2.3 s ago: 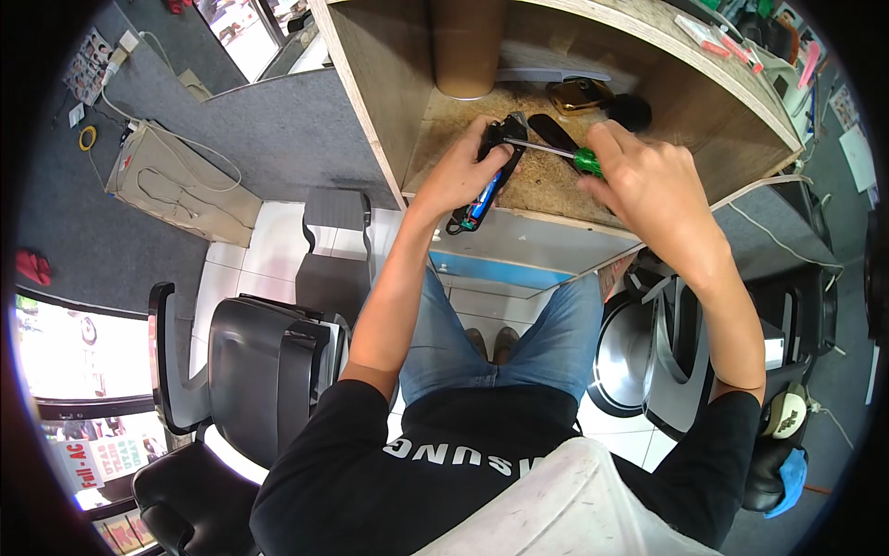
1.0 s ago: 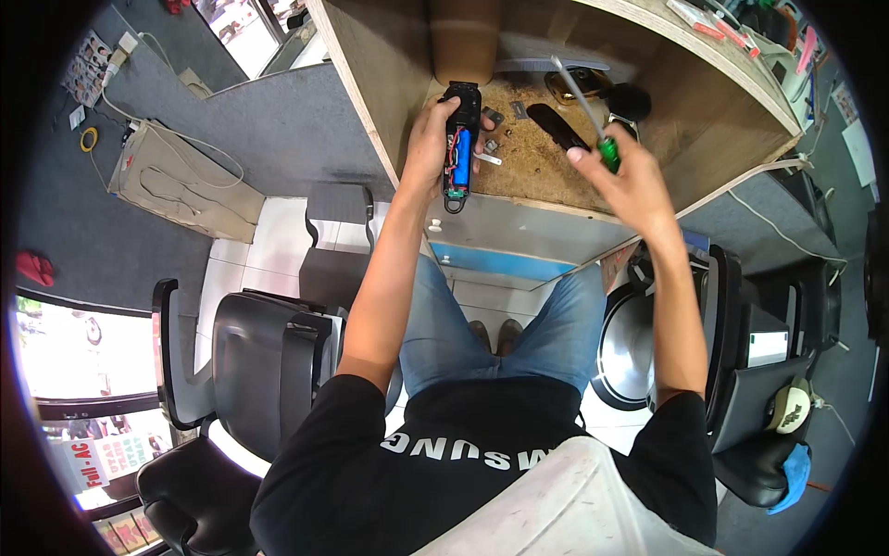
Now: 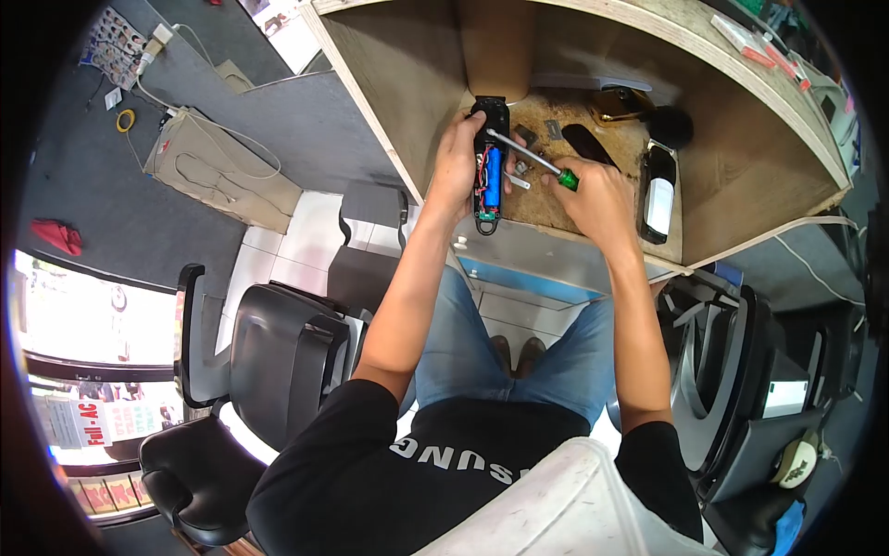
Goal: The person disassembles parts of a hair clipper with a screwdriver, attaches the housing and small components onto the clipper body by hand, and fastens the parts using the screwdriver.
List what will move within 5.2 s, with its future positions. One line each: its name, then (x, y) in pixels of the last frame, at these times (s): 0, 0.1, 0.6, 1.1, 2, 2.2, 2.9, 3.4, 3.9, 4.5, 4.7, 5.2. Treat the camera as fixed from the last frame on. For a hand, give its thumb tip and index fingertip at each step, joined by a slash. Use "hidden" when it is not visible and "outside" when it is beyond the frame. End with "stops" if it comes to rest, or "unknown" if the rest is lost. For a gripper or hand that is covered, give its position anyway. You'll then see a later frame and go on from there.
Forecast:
green-handled screwdriver: (561, 174) (560, 174) (561, 172) (560, 172) (558, 166) (567, 159) (571, 153) (559, 150) (553, 152) (583, 139) (561, 149) (549, 156)
left hand: (478, 112)/(495, 120) (480, 114)/(497, 122) (483, 115)/(497, 125) (485, 115)/(498, 125) (485, 115)/(500, 120) (485, 115)/(502, 122) (488, 115)/(501, 121) (482, 115)/(504, 126) (477, 116)/(509, 131) stops
right hand: (552, 177)/(558, 171) (553, 179)/(558, 173) (555, 179)/(563, 171) (557, 181)/(568, 180) (551, 176)/(563, 172) (564, 173)/(568, 160) (570, 164)/(569, 151) (552, 160)/(558, 151) (551, 162)/(554, 148) (564, 134)/(572, 139) (536, 146)/(545, 144) (528, 157)/(539, 151)

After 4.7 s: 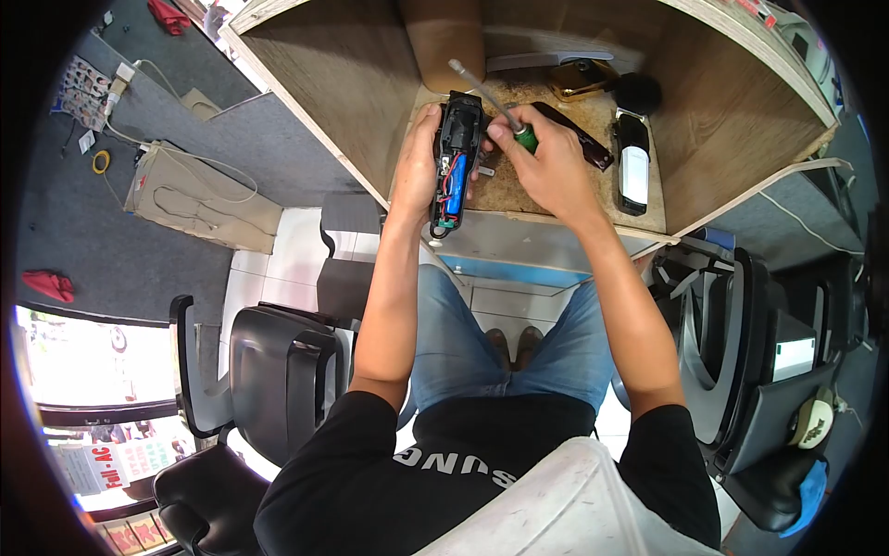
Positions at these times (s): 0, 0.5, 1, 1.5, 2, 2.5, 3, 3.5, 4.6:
green-handled screwdriver: (518, 129) (507, 138) (507, 138) (531, 112) (569, 187) (566, 197) (567, 197) (567, 186) (560, 158)
left hand: (434, 106)/(466, 118) (436, 108)/(467, 116) (442, 108)/(475, 121) (444, 115)/(461, 107) (477, 154)/(453, 101) (477, 155)/(457, 104) (480, 156)/(459, 104) (477, 156)/(457, 103) (486, 154)/(464, 107)
right hand: (491, 130)/(501, 126) (484, 142)/(497, 135) (478, 147)/(499, 138) (524, 116)/(537, 105) (569, 202)/(565, 175) (569, 210)/(561, 182) (574, 211)/(562, 184) (580, 198)/(568, 174) (591, 173)/(594, 147)

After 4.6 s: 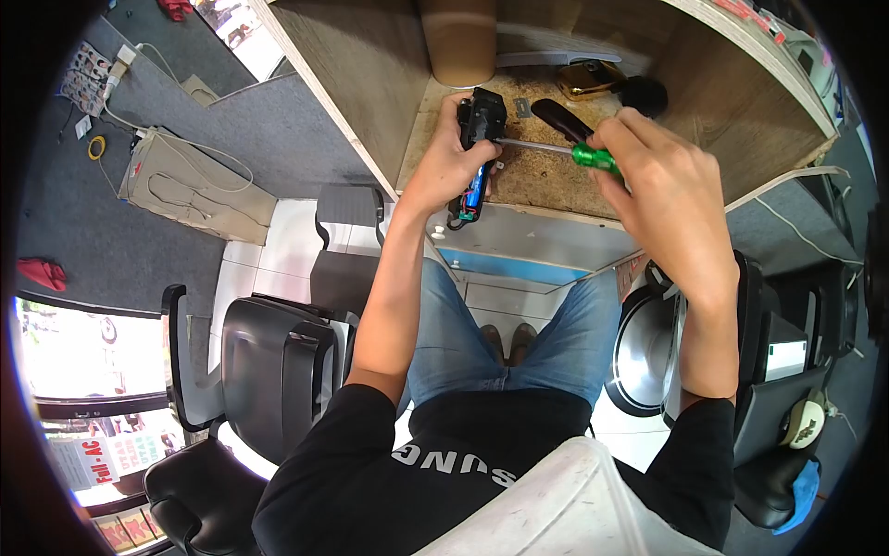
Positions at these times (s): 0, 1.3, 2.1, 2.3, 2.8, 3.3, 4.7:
green-handled screwdriver: (578, 153) (564, 132) (556, 126) (556, 124) (553, 126) (552, 126) (558, 138)
left hand: (498, 147)/(477, 100) (489, 147)/(468, 94) (447, 96)/(478, 102) (445, 96)/(477, 103) (450, 97)/(474, 97) stops
right hand: (606, 169)/(611, 144) (588, 125)/(617, 113) (590, 119)/(614, 102) (588, 120)/(617, 101) (583, 126)/(618, 107) (582, 126)/(619, 111) (581, 138)/(635, 127)

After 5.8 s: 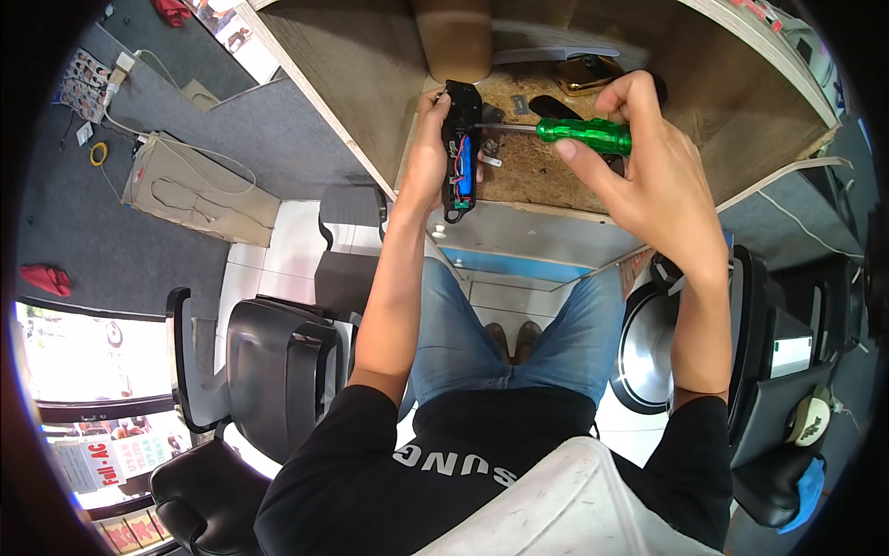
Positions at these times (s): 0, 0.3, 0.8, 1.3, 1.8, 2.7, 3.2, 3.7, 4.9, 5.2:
green-handled screwdriver: (545, 129) (554, 133) (613, 102) (516, 105) (517, 101) (503, 91) (491, 98) (491, 101) (546, 116) (573, 164)
left hand: (442, 96)/(460, 96) (450, 100)/(467, 98) (425, 91)/(447, 99) (424, 92)/(445, 98) (424, 95)/(457, 97) (456, 118)/(464, 85) (467, 132)/(469, 92) (470, 133)/(472, 92) (463, 126)/(473, 88) (464, 126)/(471, 84)
right hand: (557, 132)/(610, 127) (580, 115)/(625, 139) (580, 131)/(586, 126) (524, 123)/(526, 115) (526, 122)/(533, 115) (480, 110)/(488, 115) (473, 117)/(492, 121) (469, 124)/(488, 119) (546, 129)/(549, 112) (577, 176)/(574, 154)

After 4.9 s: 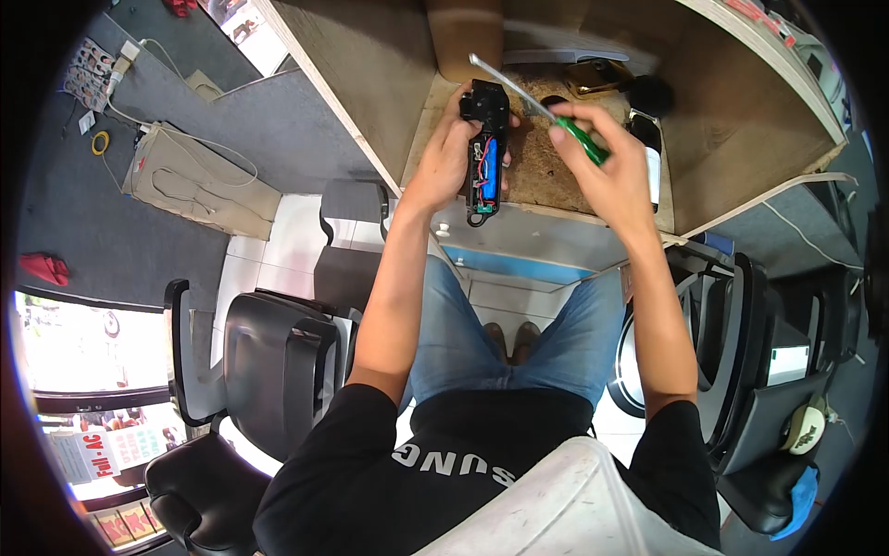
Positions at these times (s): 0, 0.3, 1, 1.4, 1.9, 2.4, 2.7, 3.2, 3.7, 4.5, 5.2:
green-handled screwdriver: (557, 120) (583, 168) (576, 165) (578, 167) (584, 142) (574, 130) (573, 122) (563, 98) (556, 92) (557, 109) (557, 112)
right hand: (557, 133)/(559, 115) (586, 180)/(584, 158) (579, 179)/(578, 157) (579, 179)/(577, 158) (588, 153)/(600, 131) (595, 138)/(608, 116) (582, 125)/(595, 102) (583, 89)/(594, 59) (579, 57)/(606, 46) (594, 106)/(628, 75) (599, 101)/(630, 80)

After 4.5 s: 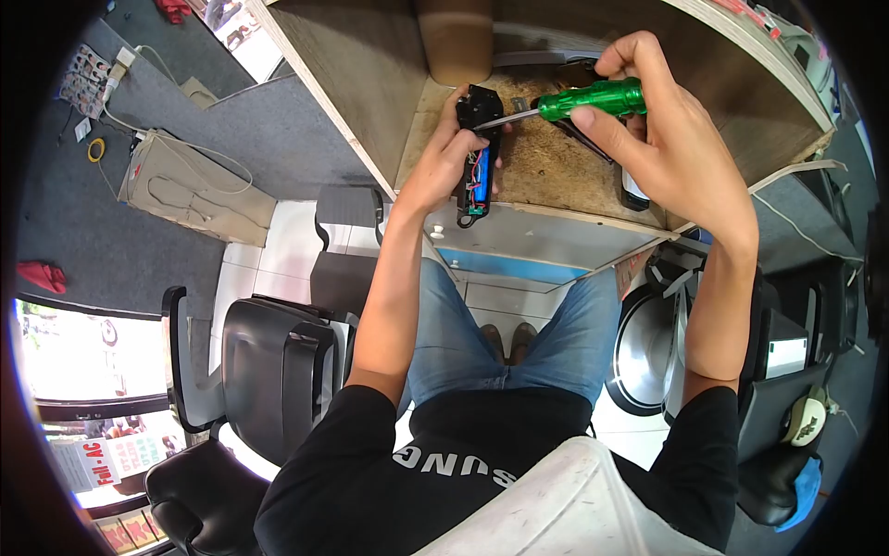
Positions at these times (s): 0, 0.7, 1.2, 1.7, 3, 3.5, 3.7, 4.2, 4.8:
left hand: (478, 141)/(470, 87) (488, 150)/(471, 86) stops
right hand: (580, 104)/(613, 73) (586, 99)/(615, 78) (584, 105)/(618, 88) (580, 125)/(610, 92) (575, 124)/(611, 99) (577, 125)/(617, 101) (571, 129)/(615, 104) (580, 106)/(616, 86) (574, 116)/(611, 96)

